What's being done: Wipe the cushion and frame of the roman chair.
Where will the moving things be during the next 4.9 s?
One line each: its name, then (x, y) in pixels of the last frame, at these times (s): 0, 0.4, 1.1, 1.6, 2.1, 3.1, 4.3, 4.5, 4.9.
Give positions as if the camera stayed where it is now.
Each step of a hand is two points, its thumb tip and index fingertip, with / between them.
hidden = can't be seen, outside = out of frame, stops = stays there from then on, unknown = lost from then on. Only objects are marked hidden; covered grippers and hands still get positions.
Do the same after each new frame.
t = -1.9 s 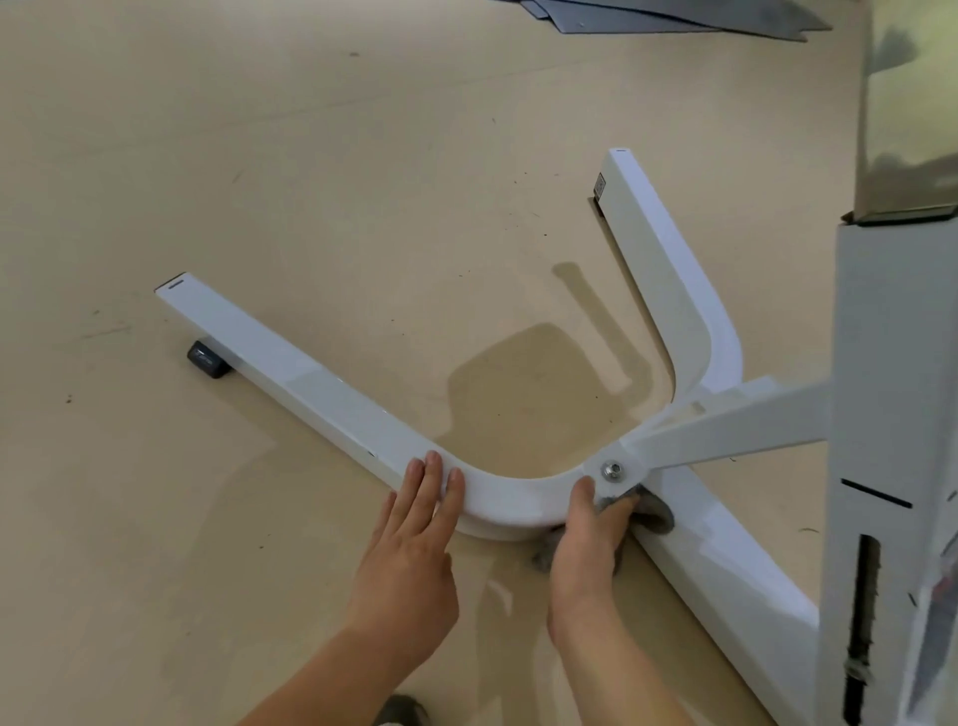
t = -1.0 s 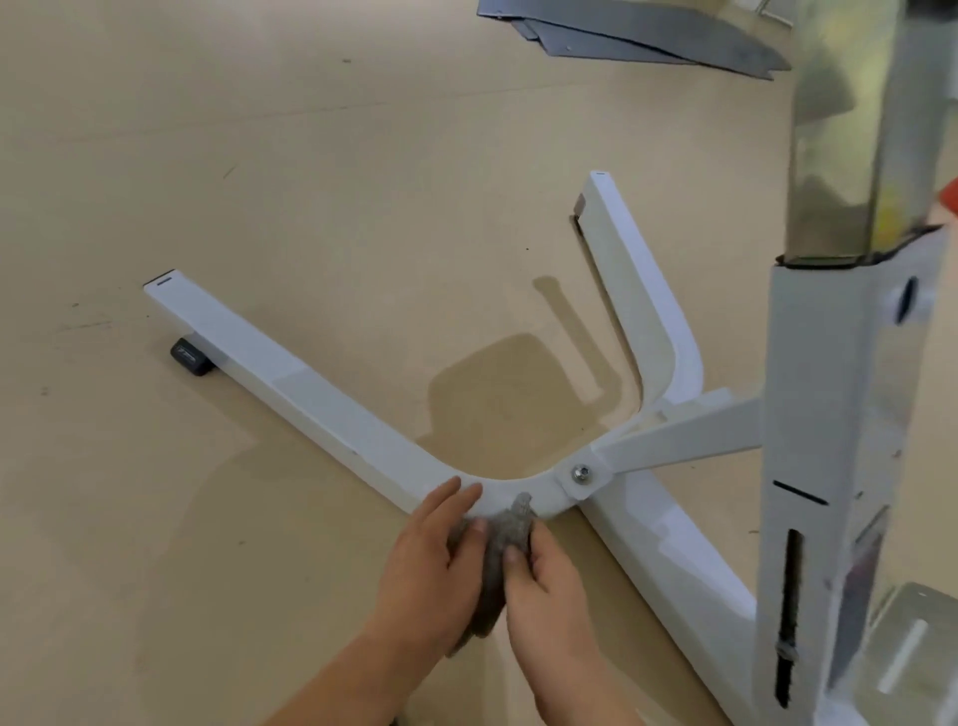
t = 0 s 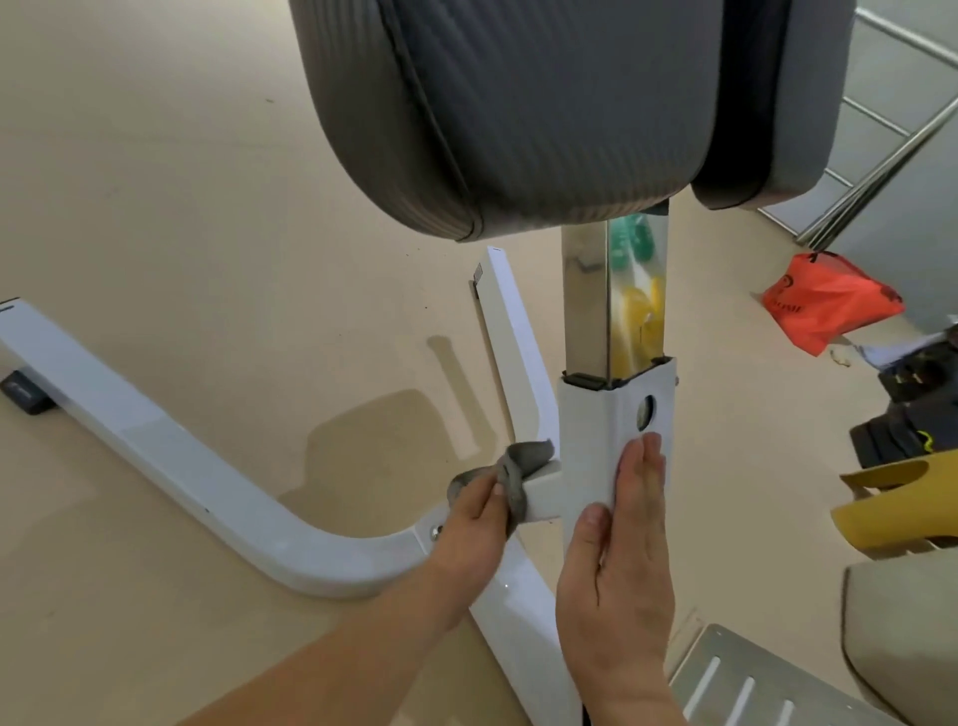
gray cleaning cloth: (509, 476) (531, 467) (471, 488) (503, 506) (425, 524) (307, 517) (258, 516) (272, 532) (168, 454)
left hand: (503, 479)/(532, 474) (527, 457)/(547, 454) (482, 485)/(471, 466) (493, 504)/(516, 510) (405, 517)/(436, 535) (322, 552)/(330, 537) (288, 545)/(305, 499) (276, 565)/(309, 516) (200, 474)/(214, 428)
right hand: (599, 508)/(645, 440) (597, 508)/(636, 443) (597, 507)/(637, 443) (602, 503)/(636, 434) (571, 489)/(631, 438) (418, 555)/(431, 506) (370, 534)/(395, 570) (368, 527)/(405, 511) (221, 502)/(262, 448)

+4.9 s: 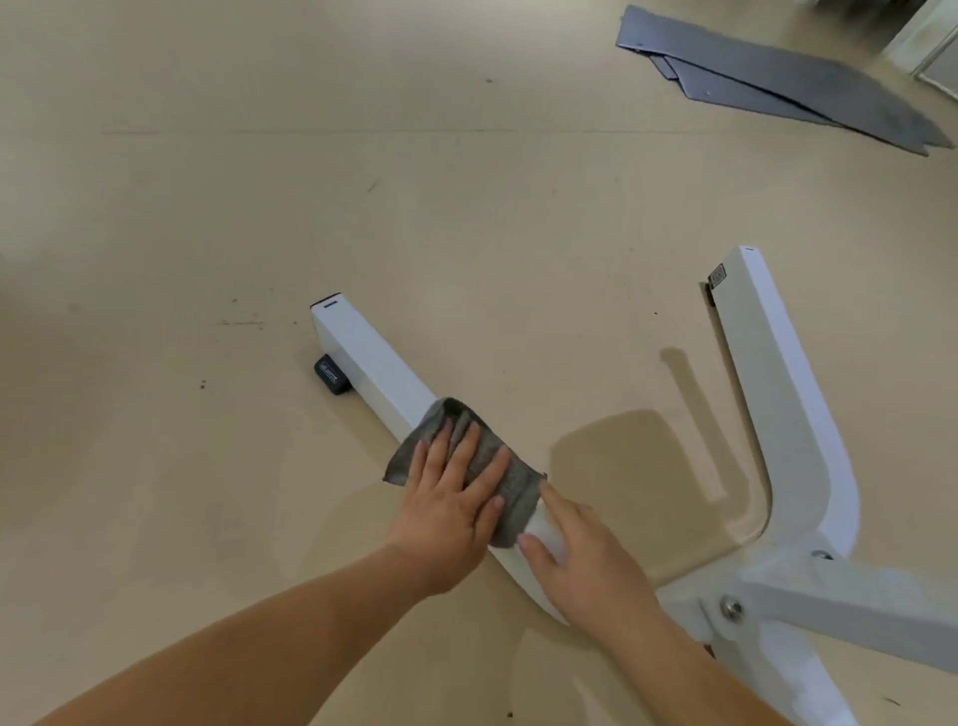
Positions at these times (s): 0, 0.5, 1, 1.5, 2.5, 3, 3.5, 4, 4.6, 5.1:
gray cleaning cloth: (467, 467) (385, 397) (356, 360) (340, 341) (400, 401) (368, 363) (431, 441) (396, 401) (535, 568) (560, 593)
left hand: (498, 495)/(503, 445) (420, 405)/(405, 360) (391, 365)/(382, 324) (376, 345)/(352, 305) (422, 394)/(356, 367) (392, 351)/(315, 329) (456, 428)/(375, 417) (415, 386)/(345, 372) (560, 552)/(476, 533) (589, 569)/(502, 559)
right hand: (523, 530)/(547, 474) (487, 412)/(500, 388) (467, 418)/(482, 403) (445, 379)/(504, 363) (447, 391)/(506, 369) (447, 389)/(505, 368) (447, 393)/(505, 369) (450, 381)/(491, 368) (526, 467)/(545, 444) (547, 458)/(547, 447)

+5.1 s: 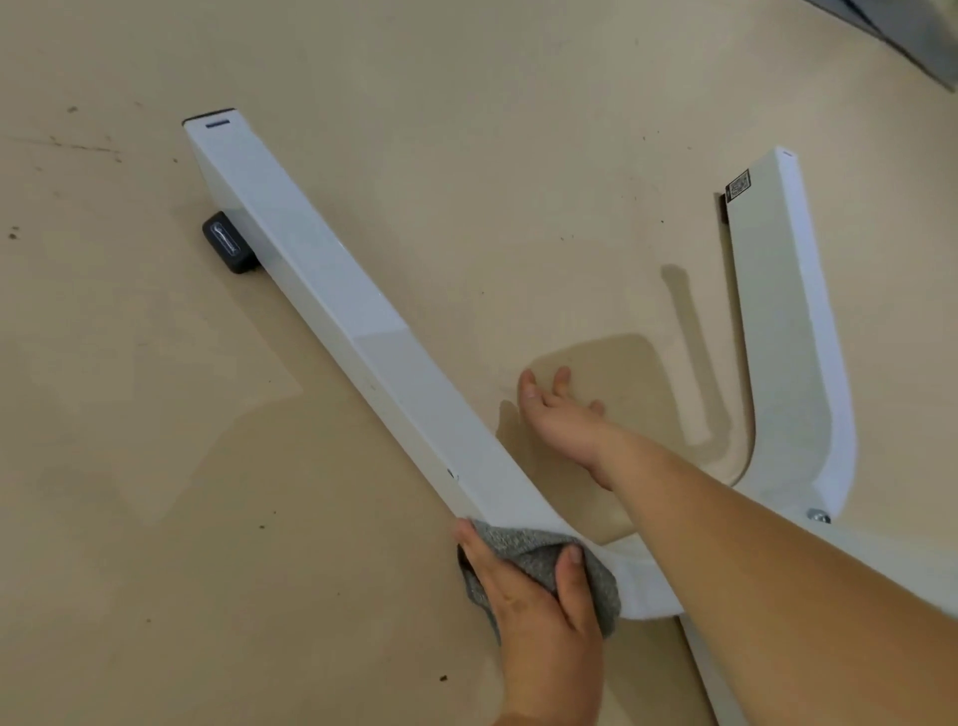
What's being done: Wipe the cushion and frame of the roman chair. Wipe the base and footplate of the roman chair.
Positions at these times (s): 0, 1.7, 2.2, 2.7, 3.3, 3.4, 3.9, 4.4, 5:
right hand: (527, 389)/(526, 376) (755, 406)/(682, 366) unknown

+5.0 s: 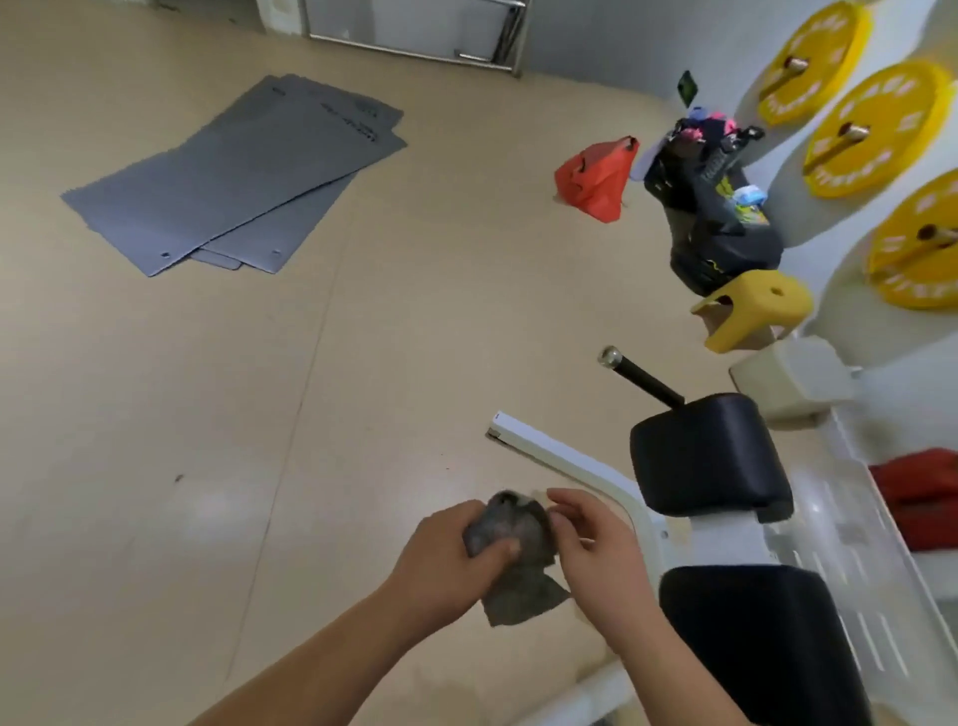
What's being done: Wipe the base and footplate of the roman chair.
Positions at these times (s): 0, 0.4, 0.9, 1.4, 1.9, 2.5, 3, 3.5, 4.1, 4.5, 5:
gray cleaning cloth: (516, 554) (558, 555) (556, 604) (614, 662) (621, 659) (629, 644) (601, 673) (579, 685) (527, 722) (549, 708) (527, 725)
left hand: (512, 547)/(495, 553) (557, 568)/(562, 577) (560, 583)/(566, 589) (576, 614)/(584, 617) (543, 609)/(565, 593) (542, 609)/(564, 594) (539, 609)/(564, 593) (536, 641)/(557, 623) (525, 643)/(546, 631) stops
right hand: (553, 516)/(542, 497) (574, 584)/(559, 580) (562, 601)/(566, 595) (640, 665)/(641, 651) (610, 652)/(631, 650) (609, 632)/(626, 635) (573, 666)/(585, 673) (552, 674)/(563, 685) (497, 712)/(509, 724) (527, 702)/(534, 710) (504, 721)/(509, 718)

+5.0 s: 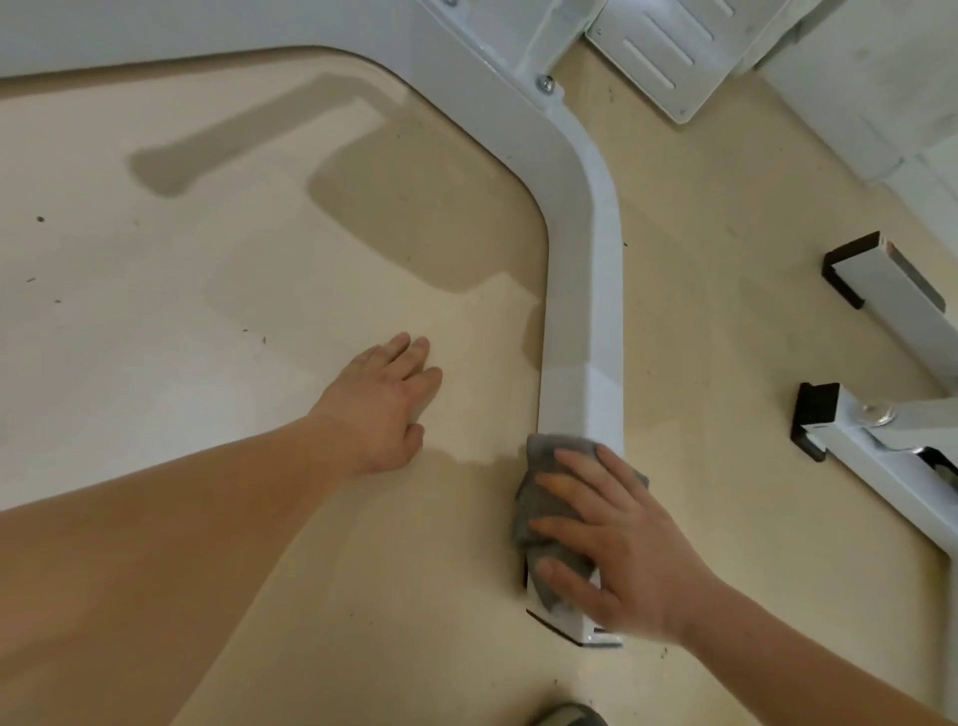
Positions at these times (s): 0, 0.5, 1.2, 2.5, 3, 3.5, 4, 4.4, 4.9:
gray cleaning cloth: (569, 509) (560, 229) (534, 138) (454, 35) (417, 28) (466, 77) (532, 138) (555, 170) (469, 177)
left hand: (425, 421)/(440, 361) (372, 300)/(369, 234) (341, 259)/(305, 153) (340, 261)/(301, 158) (340, 263)/(300, 160) (336, 264)/(298, 162) (338, 264)/(298, 161) (335, 261)/(293, 159) (307, 235)/(292, 191)
right hand: (541, 561)/(534, 537) (528, 244)/(559, 191) (503, 163)/(554, 86) (433, 75)/outside (390, 77)/(385, 6) (456, 122)/(441, 69) (504, 183)/(503, 138) (526, 206)/(537, 178) (464, 146)/(472, 177)

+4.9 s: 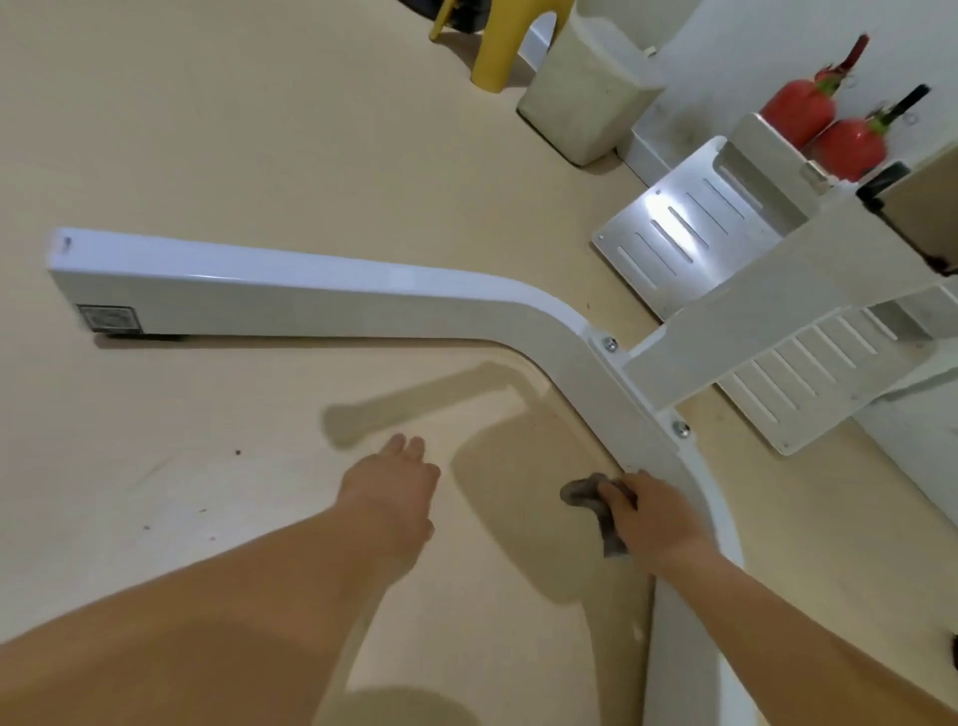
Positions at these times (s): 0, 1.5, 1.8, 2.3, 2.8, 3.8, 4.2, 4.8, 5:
gray cleaning cloth: (602, 509) (113, 228) (108, 246) (119, 254) (58, 246) (481, 287) (523, 296) (247, 267) (236, 279)
left hand: (437, 521)/(434, 467) (54, 324)/(13, 206) (62, 448)/outside (66, 453)/outside (75, 454)/outside (298, 420)/(279, 354) (294, 412)/(288, 345) (76, 394)/(64, 371) (61, 396)/(38, 341)
right hand: (603, 480)/(604, 509) (118, 198)/(137, 226) (69, 236)/(110, 219) (97, 264)/(111, 221) (14, 273)/(29, 205) (464, 271)/(484, 265) (521, 283)/(541, 273) (217, 264)/(240, 232) (242, 278)/(253, 254)

